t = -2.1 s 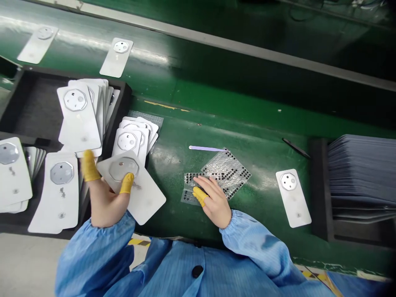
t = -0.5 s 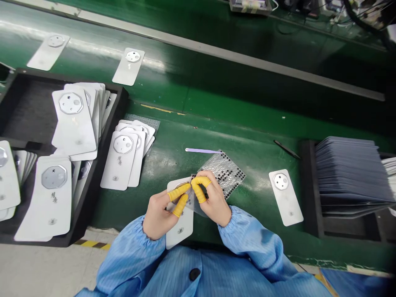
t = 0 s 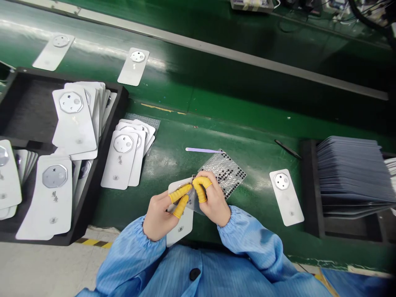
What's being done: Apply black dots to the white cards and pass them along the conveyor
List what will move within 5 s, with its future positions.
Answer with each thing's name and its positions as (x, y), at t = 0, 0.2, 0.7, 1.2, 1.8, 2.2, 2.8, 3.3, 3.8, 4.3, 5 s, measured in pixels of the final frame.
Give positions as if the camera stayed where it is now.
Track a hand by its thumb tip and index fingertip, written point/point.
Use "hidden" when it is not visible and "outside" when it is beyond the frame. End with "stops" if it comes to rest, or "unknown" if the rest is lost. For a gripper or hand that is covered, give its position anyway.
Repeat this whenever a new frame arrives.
white phone back card: (180, 214) (177, 217) (176, 203) (203, 200) (201, 200) (208, 210) (254, 192) (288, 196) stops
clear sheet of black dots: (198, 195) (193, 196) (196, 181) (196, 181) (196, 181) (196, 181) (196, 181) (195, 184) (192, 192) (195, 200) (193, 206)
left hand: (185, 200)/(191, 191) (183, 192)/(182, 185) (168, 197)/(141, 165) (193, 209)/(197, 193) (192, 204)/(200, 192) (204, 195)/(206, 184) (190, 181)/(188, 164) (186, 187)/(174, 163) (191, 194)/(186, 183) (193, 197)/(189, 194) (189, 196)/(190, 193)
right hand: (199, 187)/(193, 184) (203, 197)/(197, 196) (212, 190)/(207, 184) (208, 216)/(200, 201) (202, 214)/(197, 191) (215, 197)/(222, 171) (257, 184)/(272, 167) (239, 184)/(241, 169) (211, 183)/(211, 169) (194, 198)/(186, 191) (197, 188)/(190, 189)

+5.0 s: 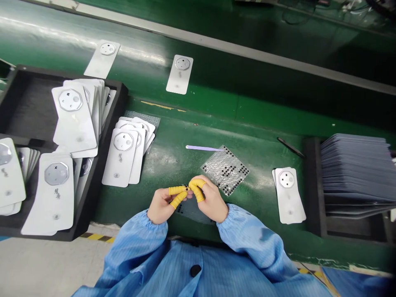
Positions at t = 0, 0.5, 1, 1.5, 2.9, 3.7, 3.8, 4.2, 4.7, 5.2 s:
white phone back card: (179, 74) (179, 74) (182, 73) (224, 188) (212, 191) (204, 200) (203, 201) (182, 196) (145, 189) (186, 214)
clear sheet of black dots: (193, 204) (191, 201) (191, 201) (191, 201) (191, 201) hidden hidden hidden (196, 195) (202, 186)
left hand: (190, 194)/(190, 191) (181, 118)/(175, 108) (185, 71)/(181, 67) (220, 210)/(220, 190) (209, 205)/(209, 184) (208, 199)/(201, 205) (208, 199)/(203, 201) (184, 189)/(179, 186) (146, 175)/(136, 158) (195, 188)/(196, 185)
right hand: (197, 186)/(190, 187) (202, 197)/(199, 195) (211, 193)/(208, 192) (234, 185)/(234, 181) (217, 204)/(214, 182) (215, 195)/(219, 180) (216, 196)/(219, 181) (206, 194)/(207, 174) (213, 202)/(203, 196) (218, 185)/(210, 175)

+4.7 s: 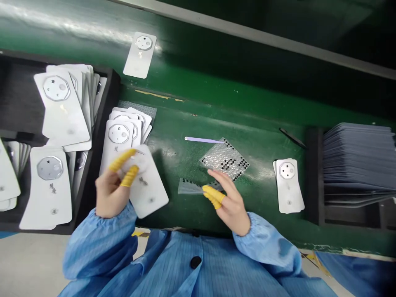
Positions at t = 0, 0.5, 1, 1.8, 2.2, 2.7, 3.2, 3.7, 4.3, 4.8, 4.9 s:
white phone back card: (143, 182) (186, 206) (186, 206) (157, 183) (190, 194) (192, 186) (190, 180) (195, 181) (198, 185) stops
clear sheet of black dots: (197, 187) (203, 178) (199, 172) (191, 163) stops
left hand: (144, 168)/(133, 151) (195, 180)/(196, 177) (189, 181)/(192, 179) (156, 172)/(153, 155) (187, 188)/(189, 169) (185, 196)/(187, 176) (188, 194)/(200, 174) (188, 184)/(187, 170) (192, 178)/(189, 163) (193, 192)/(196, 177) (192, 193)/(195, 179)
right hand: (214, 194)/(203, 189) (219, 177)/(211, 167) (195, 181)/(188, 177) (196, 170)/(191, 168) (203, 190)/(190, 187) (206, 198)/(195, 189) (211, 194)/(196, 182) (212, 190)/(201, 175) (211, 190)/(203, 177) (208, 195)/(199, 178) (207, 196)/(198, 177)

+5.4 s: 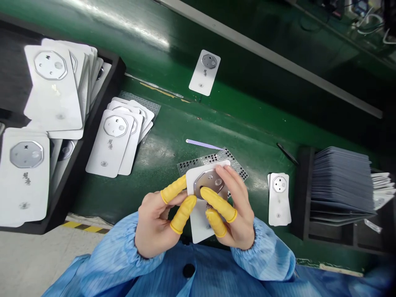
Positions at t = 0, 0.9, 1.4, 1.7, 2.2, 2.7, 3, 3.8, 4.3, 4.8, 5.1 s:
white phone back card: (206, 200) (207, 194) (210, 209) (210, 213) (209, 212) (207, 205) (204, 204) (199, 201) (281, 199) (284, 202) (284, 202)
clear sheet of black dots: (196, 169) (196, 169) (196, 169) (196, 169) (196, 169) (196, 169) (196, 169) (196, 169) (202, 178) (197, 177) (204, 172)
left hand: (191, 204)/(198, 190) (195, 207)/(207, 189) (198, 208)/(212, 191) (201, 205)/(208, 188) (201, 202)/(209, 183) (203, 197)/(211, 188) (204, 188)/(206, 178) (204, 191)/(202, 181) (199, 176)/(192, 157) (194, 179)/(181, 151) (194, 195)/(184, 169)
right hand: (215, 211)/(203, 195) (218, 211)/(207, 197) (224, 198)/(214, 198) (223, 209)/(212, 195) (217, 209)/(207, 191) (213, 207)/(205, 186) (220, 189)/(224, 166) (203, 194)/(209, 173) (282, 189)/(289, 180) (210, 184)/(204, 179) (213, 186)/(210, 179)

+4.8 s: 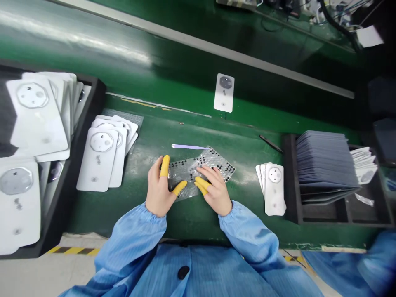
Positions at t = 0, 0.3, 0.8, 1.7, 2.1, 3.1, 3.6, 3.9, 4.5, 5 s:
white phone back card: (224, 92) (224, 92) (224, 92) (224, 92) (250, 94) (214, 181) (207, 179) (204, 180) (204, 185) (205, 192)
clear sheet of black dots: (185, 177) (188, 171) (181, 177) (173, 174) stops
left hand: (184, 180)/(167, 156) (182, 195)/(172, 173) (189, 191)/(188, 183) unknown
right hand: (200, 183)/(193, 179) (200, 184)/(196, 177) (196, 190)/(187, 178) (212, 183)/(210, 178) (218, 177)/(214, 173) (214, 186)/(211, 178) (208, 194)/(206, 177) (207, 196)/(205, 174) (207, 200)/(206, 177) (219, 181)/(224, 163)

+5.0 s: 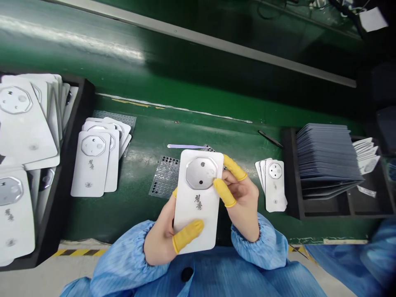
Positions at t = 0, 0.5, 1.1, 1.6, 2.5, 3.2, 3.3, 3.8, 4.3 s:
white phone back card: (198, 200) (186, 203) (186, 201) (182, 204) (153, 201) (157, 199) (159, 198) (161, 198) (157, 200)
purple plastic stick: (186, 147) (186, 147) (186, 147) (186, 147) (173, 189) (179, 191) (179, 191) (178, 190) (179, 186)
left hand: (200, 219)/(196, 181) (195, 202)/(192, 193) (186, 189)/(191, 187) (182, 189)/(190, 189) (158, 205)/(158, 194) (158, 206)/(162, 196) (158, 208)/(163, 201) (156, 209)/(162, 204) (157, 209)/(163, 194)
right hand: (216, 183)/(221, 164) (204, 194)/(204, 185) (206, 187)/(212, 167) (193, 205)/(187, 188) (187, 192)/(171, 185) (182, 198)/(172, 194) (183, 197)/(173, 195) (178, 201)/(180, 206) (183, 194)/(175, 197)

